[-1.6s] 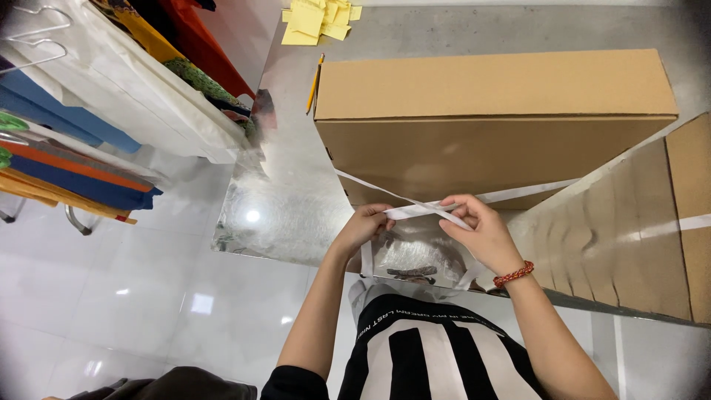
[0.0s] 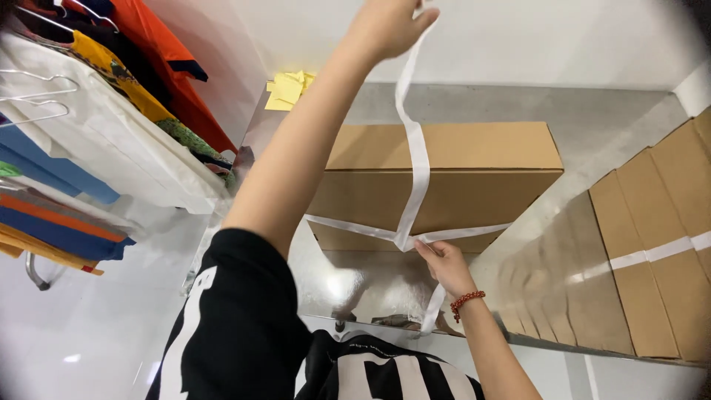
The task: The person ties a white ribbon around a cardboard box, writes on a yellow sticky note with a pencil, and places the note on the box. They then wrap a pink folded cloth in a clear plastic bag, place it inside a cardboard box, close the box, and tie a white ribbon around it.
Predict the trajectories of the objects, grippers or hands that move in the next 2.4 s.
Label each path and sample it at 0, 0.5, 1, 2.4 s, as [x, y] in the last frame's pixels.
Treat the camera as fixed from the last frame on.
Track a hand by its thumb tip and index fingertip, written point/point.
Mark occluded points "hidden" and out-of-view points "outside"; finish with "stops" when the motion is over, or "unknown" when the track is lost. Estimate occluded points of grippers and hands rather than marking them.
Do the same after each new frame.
right hand: [417, 242]/[421, 253] [419, 249]/[418, 255] [421, 247]/[418, 253] [402, 254]/[392, 260]

